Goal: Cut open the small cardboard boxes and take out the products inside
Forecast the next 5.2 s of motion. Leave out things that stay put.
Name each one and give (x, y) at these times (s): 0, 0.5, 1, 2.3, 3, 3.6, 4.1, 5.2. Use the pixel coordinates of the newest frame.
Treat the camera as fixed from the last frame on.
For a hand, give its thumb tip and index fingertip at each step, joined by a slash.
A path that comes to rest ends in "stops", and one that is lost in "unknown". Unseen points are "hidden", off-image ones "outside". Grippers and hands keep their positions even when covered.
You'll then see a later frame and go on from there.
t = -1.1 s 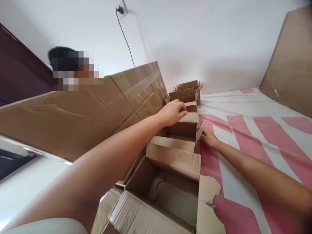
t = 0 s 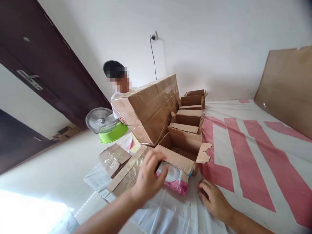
small taped cardboard box: (129, 174) (129, 174) (129, 174) (172, 189) (193, 204) (185, 201) (249, 230) outside
small taped cardboard box: (115, 159) (115, 159) (115, 159) (115, 159) (122, 171) (145, 181) (141, 180) (141, 180)
pink wet wipes pack: (173, 177) (181, 165) (184, 153) (182, 151) stops
left hand: (166, 164)/(169, 157) (180, 175)/(180, 157) (184, 160)/(183, 146) (166, 222)/(172, 181) (127, 162)/(119, 153) (138, 190)/(141, 178) outside outside
right hand: (201, 191)/(198, 193) (199, 194)/(197, 197) (198, 193)/(196, 196) (204, 190)/(202, 180) (221, 209)/(210, 188) (223, 216)/(213, 195) outside outside/(232, 220)

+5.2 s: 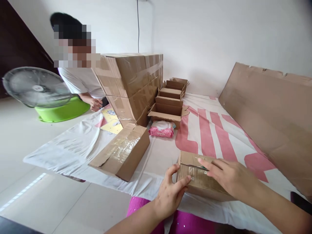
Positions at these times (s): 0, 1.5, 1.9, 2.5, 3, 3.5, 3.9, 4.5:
small taped cardboard box: (202, 177) (209, 175) (208, 176) (210, 186) (205, 179) (203, 179) (200, 174) (194, 170)
green utility knife: (207, 170) (253, 181) (248, 185) hidden hidden (259, 202) stops
left hand: (181, 185)/(189, 177) (181, 183)/(188, 177) (178, 187)/(187, 182) (175, 194)/(179, 192) (172, 187)/(173, 184) (181, 200)/(183, 185) (180, 177)/(183, 175) (176, 172)/(176, 174)
right hand: (211, 171)/(199, 160) (262, 183)/(249, 173) (250, 186)/(241, 176) (244, 203)/(250, 213) (227, 200)/(226, 198) (222, 199)/(220, 198) (226, 203)/(240, 183) (224, 192)/(218, 183)

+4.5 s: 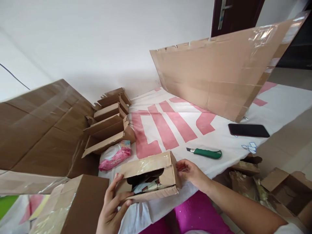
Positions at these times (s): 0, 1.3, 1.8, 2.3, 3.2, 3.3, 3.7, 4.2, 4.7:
small taped cardboard box: (147, 177) hidden (145, 194) (140, 197) (144, 188) (146, 186) (146, 182) (146, 189) (104, 173)
white and yellow soft packet: (146, 186) (146, 186) (146, 186) (146, 186) (146, 186) (146, 186) (146, 186) (156, 180) (180, 145)
right hand: (177, 174)/(177, 166) (254, 141)/(259, 142) (207, 151)/(204, 149) (162, 193)/(159, 175) (180, 185)/(166, 151) (183, 187)/(166, 152) (177, 180)/(176, 179) (173, 163)/(180, 166) (201, 133)/(202, 135)

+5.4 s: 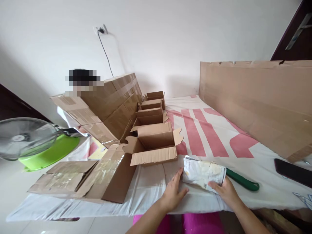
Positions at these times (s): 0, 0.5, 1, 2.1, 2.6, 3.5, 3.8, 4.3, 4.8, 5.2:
small taped cardboard box: (154, 146) (154, 146) (154, 146) (154, 147) (150, 133) (148, 126) stops
small taped cardboard box: (108, 173) (108, 173) (108, 173) (108, 173) (108, 173) (108, 173) (108, 173) (108, 173) (108, 173) (120, 190)
white and yellow soft packet: (204, 174) (207, 122) (201, 138) (195, 146) (195, 146) (188, 155) (159, 118) (150, 142) (147, 142) (147, 142)
left hand: (185, 189)/(182, 168) (186, 136)/(183, 119) (176, 165)/(179, 149) (162, 163)/(159, 154) (157, 147)/(154, 141) (179, 159)/(179, 148) (150, 124)/(151, 124) (140, 131)/(138, 132) (125, 138)/(120, 136) (137, 176)/(132, 150)
right hand: (207, 180)/(207, 169) (216, 134)/(215, 120) (207, 143)/(205, 139) (199, 151)/(199, 144) (198, 152)/(199, 145) (193, 158)/(192, 152) (194, 155)/(192, 151) (192, 156)/(192, 154) (192, 157)/(192, 155) (191, 159)/(190, 157)

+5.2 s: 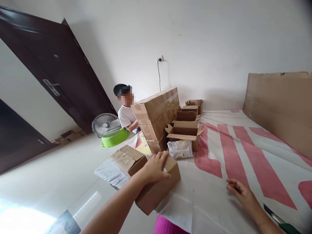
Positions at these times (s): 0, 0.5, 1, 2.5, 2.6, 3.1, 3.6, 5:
small taped cardboard box: (158, 183) (214, 208) (209, 201) (208, 200) (208, 200) (220, 219) (219, 206) (222, 203)
green utility knife: (283, 223) (283, 223) (281, 222) hidden (266, 211) hidden hidden outside
left hand: (170, 177)/(168, 153) outside/(244, 202) (200, 216)/(202, 206) (198, 214)/(201, 206) (196, 214)/(200, 207) (184, 205)/(183, 206) (191, 219)/(200, 216) unknown
right hand: (228, 185)/(227, 181) (229, 182)/(228, 181) (288, 230)/(286, 222) unknown

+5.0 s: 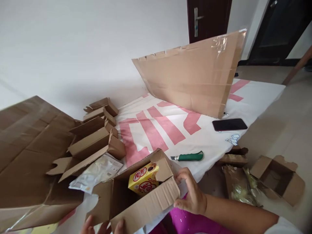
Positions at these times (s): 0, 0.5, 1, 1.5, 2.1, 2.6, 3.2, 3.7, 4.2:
small taped cardboard box: (139, 194) hidden hidden hidden (144, 193) (148, 181) (147, 185) (150, 186) (90, 186)
yellow snack box: (144, 179) (144, 179) (144, 179) (144, 179) (144, 179) (144, 179) (152, 177) (163, 135) (176, 142)
right hand: (176, 209)/(177, 181) (177, 167)/(174, 165) (230, 132)/(231, 132) (230, 128)/(232, 128) (149, 201)/(147, 191) (173, 151)/(160, 148) (164, 173)/(154, 167) (169, 147)/(173, 134) (187, 144)/(186, 132)

